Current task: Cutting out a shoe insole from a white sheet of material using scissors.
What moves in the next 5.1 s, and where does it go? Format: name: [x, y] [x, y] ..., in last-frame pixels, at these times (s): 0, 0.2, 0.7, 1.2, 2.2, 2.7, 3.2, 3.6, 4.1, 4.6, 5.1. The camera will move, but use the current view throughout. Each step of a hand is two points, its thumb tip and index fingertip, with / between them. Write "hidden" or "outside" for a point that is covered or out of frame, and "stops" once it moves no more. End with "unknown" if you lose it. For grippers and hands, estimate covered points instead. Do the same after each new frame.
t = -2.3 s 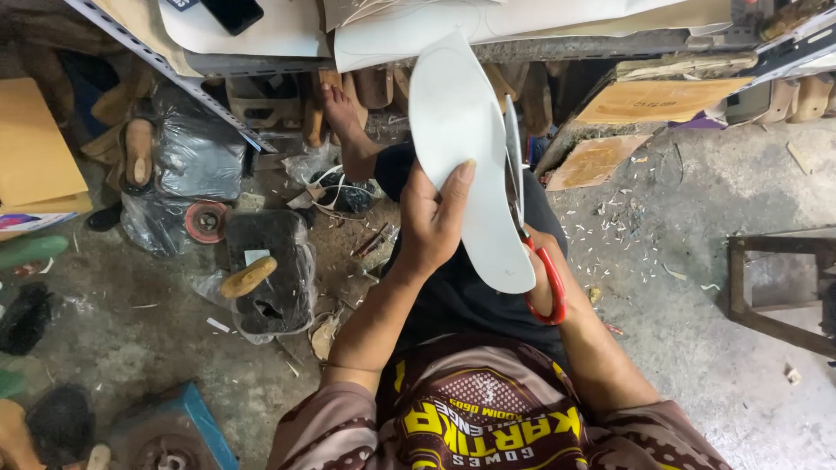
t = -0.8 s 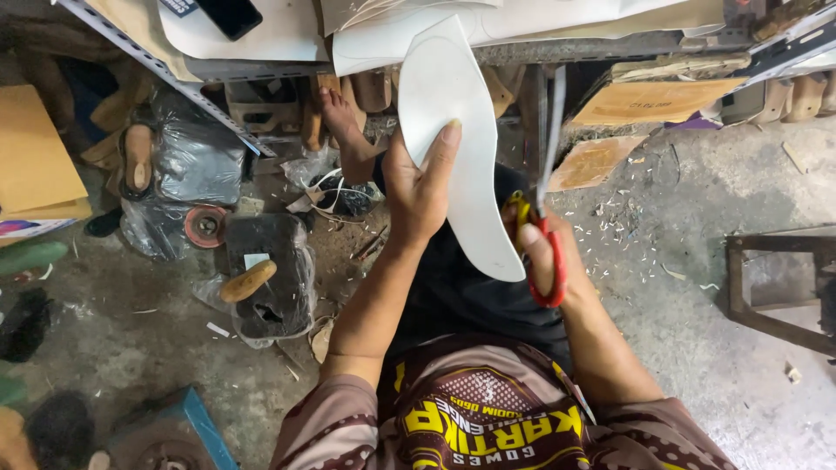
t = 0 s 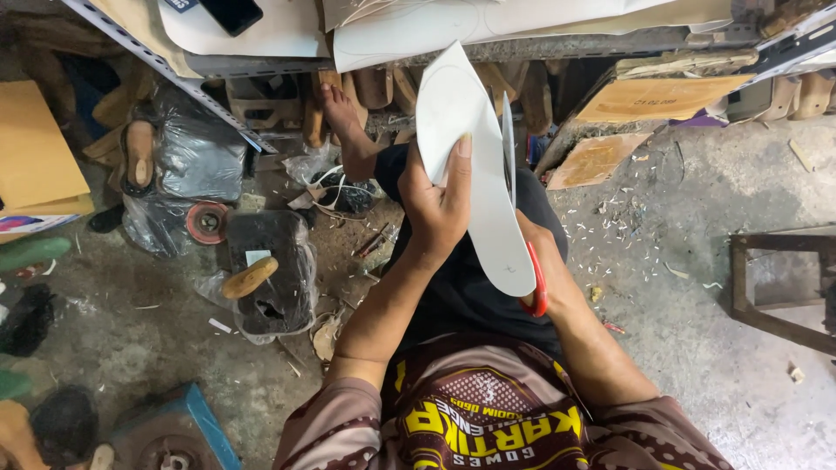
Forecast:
white trimmed insole: [475, 170] [475, 170] [472, 170] [474, 169] [474, 172] [474, 172] [482, 186] [476, 192] [482, 189] [476, 197] [462, 200]
left hand: [464, 139]/[453, 129] [464, 140]/[451, 126] [470, 146]/[454, 126] [465, 141]/[447, 121] [466, 150]/[450, 132] [470, 157]/[457, 134] [490, 170]/[478, 149] [484, 171]/[474, 152] [499, 149]/[491, 152] [496, 150]/[489, 155] [489, 150]/[481, 161]
right hand: [493, 248]/[492, 244] [495, 250]/[492, 244] [518, 228]/[501, 238] [506, 245]/[495, 253] [512, 243]/[507, 252] [520, 239]/[516, 253] [529, 248]/[505, 246] [531, 241]/[512, 258] [528, 250]/[497, 246] [533, 249]/[500, 246] [537, 252]/[507, 255]

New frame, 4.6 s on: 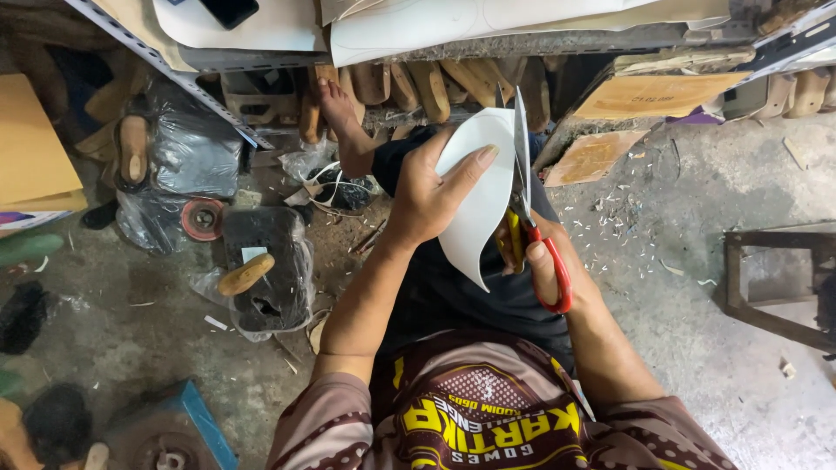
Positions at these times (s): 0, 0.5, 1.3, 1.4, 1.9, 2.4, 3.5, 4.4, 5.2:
scissors with red and yellow handles: [526, 211] [529, 215] [539, 214] [541, 214] [541, 217] [544, 221] [546, 226] [559, 152] [506, 200]
white trimmed insole: [477, 193] [463, 196] [446, 210] [445, 212] [433, 213] [423, 216] [407, 200] [461, 186] [398, 131]
left hand: [497, 146]/[490, 152] [491, 146]/[482, 157] [491, 169]/[480, 179] [487, 175]/[477, 180] [479, 183]/[472, 185] [470, 191]/[460, 193] [444, 176]/[442, 176] [473, 168]/[470, 146] [461, 133]/[435, 106]
right hand: [533, 246]/[499, 243] [538, 249]/[507, 252] [555, 257]/[528, 255] [557, 261]/[529, 253] [559, 256]/[535, 256] [563, 258]/[545, 256] [553, 257]/[550, 261] [506, 169]/[510, 175] [505, 232]/[475, 218]

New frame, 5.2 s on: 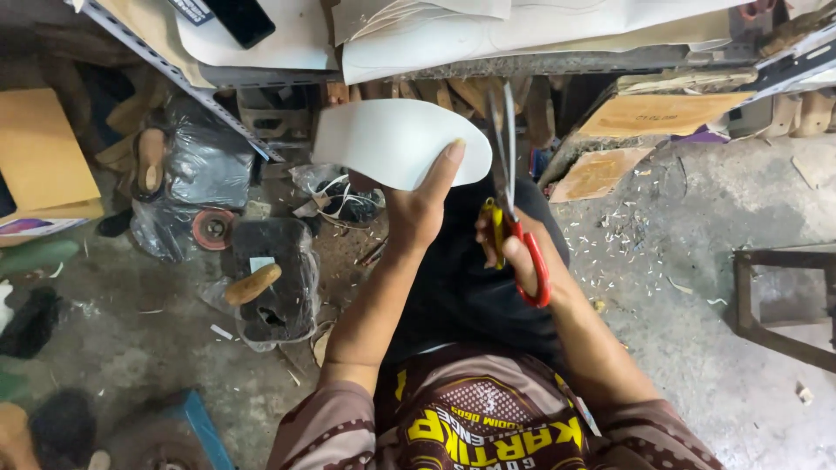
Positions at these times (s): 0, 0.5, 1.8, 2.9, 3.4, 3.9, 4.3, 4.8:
scissors with red and yellow handles: [507, 211] [506, 213] [563, 190] [583, 189] [564, 204] stops
white trimmed insole: [402, 144] [394, 137] [440, 177] outside hidden hidden hidden hidden
left hand: [462, 145]/[438, 120] [455, 142]/[442, 121] [503, 198]/[492, 164] outside unknown
right hand: [506, 242]/[476, 228] [510, 250]/[479, 235] [517, 205]/[524, 206] [548, 201]/[548, 209] [533, 216]/[543, 210] stops

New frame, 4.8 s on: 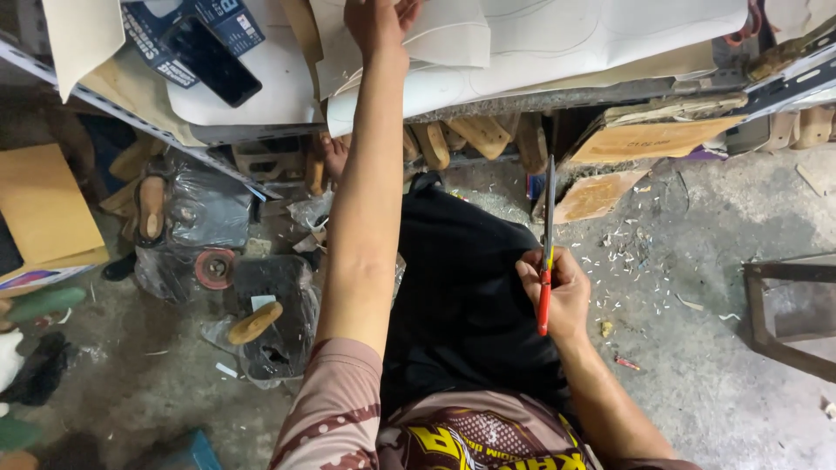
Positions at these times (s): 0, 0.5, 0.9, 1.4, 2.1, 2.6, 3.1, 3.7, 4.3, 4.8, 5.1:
scissors with red and yellow handles: [547, 248] [554, 245] [562, 246] [556, 243] [569, 214] [521, 228] [514, 244] [487, 292] [493, 290] stops
white insole blank with square ends: [441, 39] [434, 35] [429, 32] [424, 28] [407, 194] [400, 221] [386, 208] [378, 197] [385, 196] [389, 198] [387, 203]
left hand: outside outside outside [377, 56]/[357, 35] [353, 207]/[351, 186] [325, 225]/[303, 193] [415, 227]/[424, 232] [424, 224]/[422, 208] [439, 231]/[438, 220] [444, 236]/[442, 221] [441, 238]/[439, 220]
right hand: [520, 262]/[531, 258] [526, 262]/[534, 262] [531, 260]/[540, 260] [527, 259]/[534, 258] [549, 230]/[540, 238] [472, 249]/[490, 239] [499, 269]/[480, 255] [488, 318]/[463, 317] [494, 321]/[466, 312] [503, 326]/[469, 313] [504, 324]/[471, 314]

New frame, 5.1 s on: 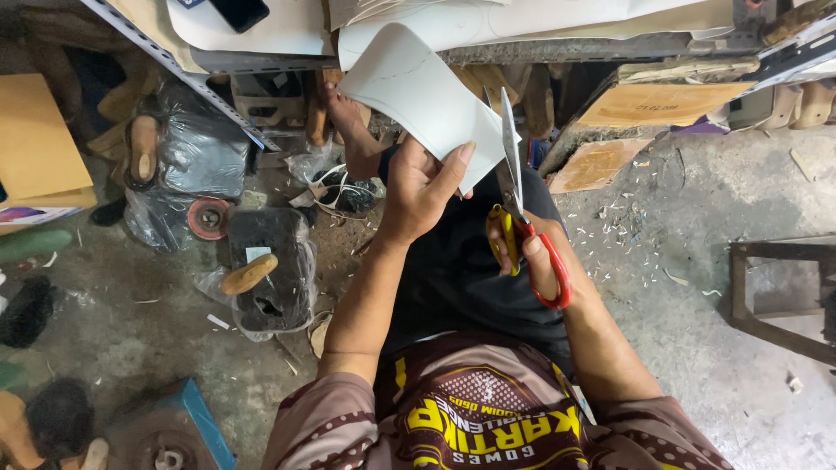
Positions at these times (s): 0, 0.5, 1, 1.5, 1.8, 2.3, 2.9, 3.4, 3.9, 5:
scissors with red and yellow handles: [517, 211] [517, 215] [515, 222] [515, 225] [514, 226] [514, 229] [538, 185] [519, 223] stops
white insole blank with square ends: [421, 98] [417, 94] [416, 91] [432, 113] [432, 108] [430, 111] [456, 131] [417, 88] [418, 88] [422, 96]
left hand: [468, 149]/[466, 132] [462, 149]/[457, 123] [456, 157]/[448, 116] [465, 186]/[464, 156] [462, 185]/[463, 156] [459, 181]/[460, 146] [471, 174]/[469, 129] [459, 138]/[450, 107] [463, 143]/[454, 125] [465, 148]/[458, 125]
right hand: [525, 239]/[487, 239] [528, 242]/[492, 246] [522, 250]/[497, 258] [525, 260]/[491, 257] [528, 258]/[495, 259] [521, 256]/[501, 265] [496, 205]/[499, 219] [505, 249]/[491, 242] [507, 252]/[496, 252] [512, 257]/[497, 258]

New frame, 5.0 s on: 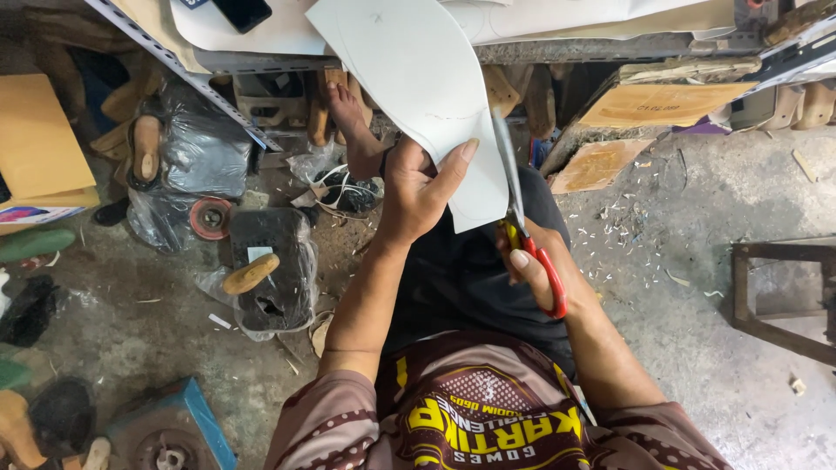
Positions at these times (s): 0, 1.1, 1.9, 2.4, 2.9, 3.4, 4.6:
scissors with red and yellow handles: [517, 225] [516, 226] [514, 225] [555, 198] [539, 212] [571, 174] [519, 204]
white insole blank with square ends: [425, 94] [429, 99] [428, 103] [443, 111] [438, 120] [485, 176] [447, 127]
left hand: [467, 146]/[460, 123] [470, 148]/[459, 118] [470, 150]/[454, 115] [486, 163]/[464, 120] [460, 124]/[449, 90] [503, 206]/[501, 184] [502, 120]/[492, 104]
right hand: [514, 255]/[499, 256] [510, 249]/[499, 258] [505, 245]/[499, 266] [512, 217]/[507, 223] [522, 235]/[498, 239] [525, 195]/[520, 190] [512, 225]/[484, 219]

